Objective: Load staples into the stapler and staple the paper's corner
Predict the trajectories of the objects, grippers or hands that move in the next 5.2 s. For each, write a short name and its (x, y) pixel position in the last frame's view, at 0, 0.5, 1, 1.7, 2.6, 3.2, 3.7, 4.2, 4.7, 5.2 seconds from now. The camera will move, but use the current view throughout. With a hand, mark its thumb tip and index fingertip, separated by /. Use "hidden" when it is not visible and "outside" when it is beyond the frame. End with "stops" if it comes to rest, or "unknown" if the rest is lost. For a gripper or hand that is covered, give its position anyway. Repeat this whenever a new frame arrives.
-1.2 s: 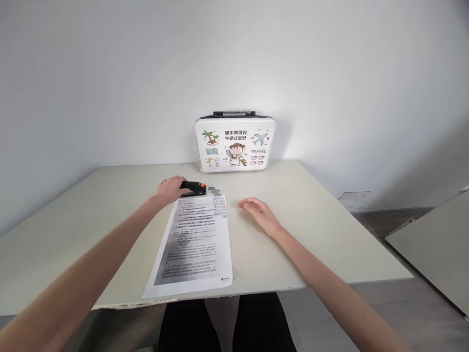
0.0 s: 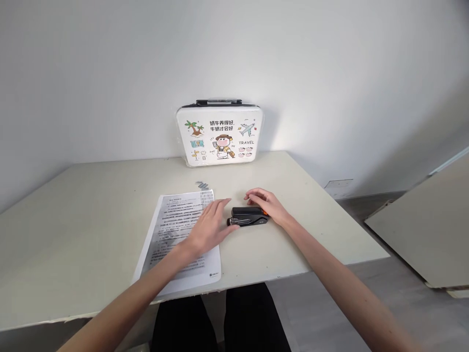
single staple strip: hidden hidden hidden hidden (209, 209) (217, 213) (216, 217) (224, 220) (224, 222) hidden
left hand: (238, 225)/(235, 204) (219, 232)/(221, 218) (225, 224)/(224, 222) (199, 183)/(199, 182) (208, 210)/(210, 214) (219, 215)/(219, 215) (221, 220)/(219, 216) (227, 224)/(226, 221) (228, 225)/(226, 222) (226, 234)/(225, 229)

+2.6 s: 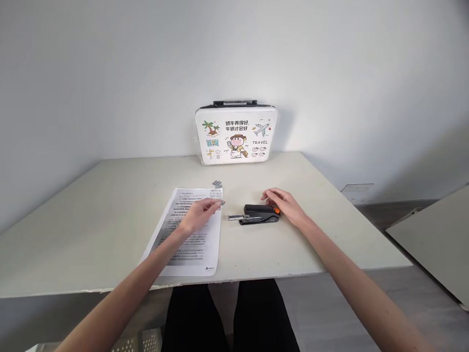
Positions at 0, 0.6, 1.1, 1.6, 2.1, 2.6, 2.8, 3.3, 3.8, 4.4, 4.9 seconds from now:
printed paper sheets: (188, 229) (188, 229) (188, 229) (188, 229) (188, 229) (188, 229) (188, 229) (188, 229) (188, 229) (192, 231) (194, 254)
single staple strip: (222, 202) (229, 206) (229, 210) (236, 214) (236, 215) hidden hidden hidden hidden hidden hidden
left hand: (222, 203)/(223, 207) (232, 208)/(231, 209) (233, 212)/(231, 210) (239, 217)/(238, 215) (240, 218)/(237, 216) (238, 227)/(236, 222) (248, 228)/(245, 219) (249, 214)/(241, 211) (255, 225)/(246, 219) (197, 286)/(206, 245) (214, 295)/(233, 269)
right hand: (266, 191)/(264, 197) (266, 191)/(265, 196) (267, 192)/(265, 195) (267, 193)/(265, 195) (267, 193)/(265, 195) (270, 190)/(263, 197) (269, 191)/(262, 197) (270, 193)/(262, 199) (267, 196)/(262, 202) (265, 201)/(262, 205) (264, 203)/(261, 205)

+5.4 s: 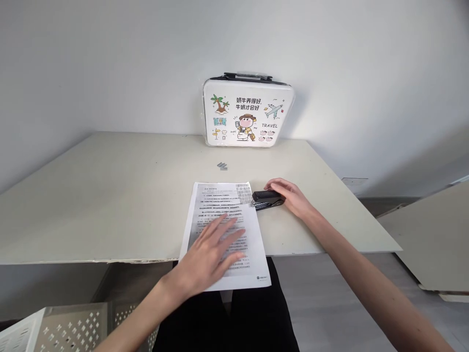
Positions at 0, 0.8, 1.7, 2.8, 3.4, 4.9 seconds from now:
black stapler with orange button: (267, 199) (264, 198) (264, 201) (265, 200) (269, 196) (309, 184)
printed paper sheets: (224, 230) (226, 235) hidden (227, 236) (227, 236) (275, 220)
left hand: (241, 259)/(248, 233) (252, 229)/(259, 213) unknown
right hand: (272, 184)/(268, 188) (245, 178)/(242, 183) (243, 180)/(243, 183) (243, 182)/(242, 185) (242, 187)/(237, 183) (319, 191)/(317, 188)

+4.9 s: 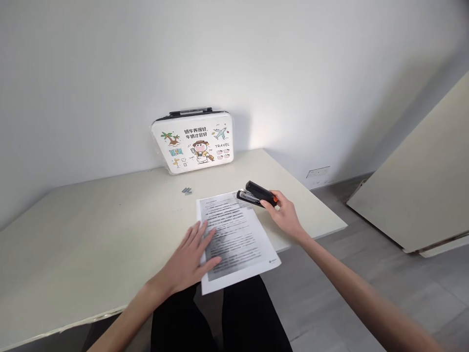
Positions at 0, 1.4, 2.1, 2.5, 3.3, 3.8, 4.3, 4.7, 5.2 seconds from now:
black stapler with orange button: (258, 196) (189, 215) (191, 215) (191, 215) (187, 221) (175, 229) (185, 219) (192, 211) (193, 210)
printed paper sheets: (233, 238) (263, 205) stops
left hand: (216, 260)/(217, 228) (154, 214)/(157, 231) (145, 215)/(158, 216) (146, 215)/(158, 216) (145, 217)/(159, 213) (148, 221)/(157, 215) (149, 219)/(153, 218) (165, 223)/(167, 206) (164, 223)/(166, 206)
right hand: (264, 200)/(266, 196) (198, 207)/(198, 208) (202, 204)/(200, 210) (202, 205)/(201, 210) (196, 223)/(193, 218) (193, 228)/(179, 233) (202, 220)/(190, 217) (198, 215)/(199, 210) (196, 215)/(202, 209)

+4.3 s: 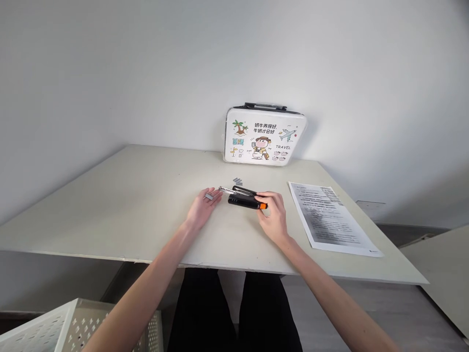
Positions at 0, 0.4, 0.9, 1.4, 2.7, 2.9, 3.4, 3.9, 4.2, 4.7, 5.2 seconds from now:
black stapler with orange button: (247, 199) (253, 195) (253, 194) (250, 196) (246, 200) (244, 196) (225, 180) stops
printed paper sheets: (328, 216) (328, 216) (328, 216) (328, 216) (328, 216) (328, 216) (328, 216) (328, 216) (328, 216) (328, 216) (321, 207)
single staple strip: (209, 197) hidden hidden hidden (218, 205) (217, 204) (206, 202) (237, 200) (342, 198) hidden hidden
left hand: (210, 189)/(213, 189) (226, 197)/(226, 183) (226, 196)/(225, 182) (230, 203)/(228, 186) (221, 204)/(226, 193) (222, 201)/(225, 196) (208, 186)/(214, 189) (218, 187)/(230, 193) (224, 189)/(230, 194) (235, 198)/(237, 202) (244, 210)/(240, 213)
right hand: (261, 206)/(254, 199) (259, 200)/(261, 196) (257, 200)/(261, 195) (252, 202)/(257, 198) (248, 204)/(253, 200) (246, 201)/(250, 197) (227, 182)/(228, 176) (239, 204)/(238, 203) (341, 199)/(340, 200) (345, 223)/(344, 216) (345, 213)/(345, 208)

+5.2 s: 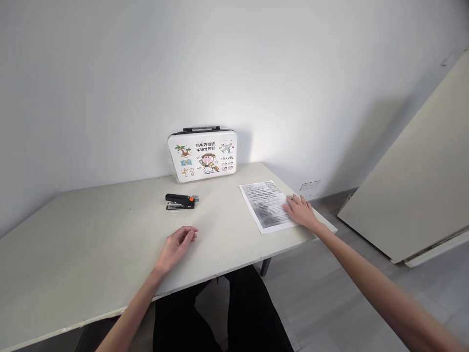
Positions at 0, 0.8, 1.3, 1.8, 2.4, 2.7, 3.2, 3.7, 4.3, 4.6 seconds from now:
printed paper sheets: (268, 204) (261, 212) (258, 215) (192, 262) (176, 259) stops
left hand: (196, 231)/(197, 233) (195, 232)/(197, 234) (184, 243)/(188, 244) (186, 253)/(186, 235) (158, 249)/(159, 232) (139, 243)/(139, 234) (138, 244)/(141, 235) stops
right hand: (285, 204)/(286, 200) (273, 216)/(272, 207) (267, 222)/(269, 210) (209, 263)/(211, 246) (234, 231)/(229, 231) (235, 230)/(230, 226) unknown

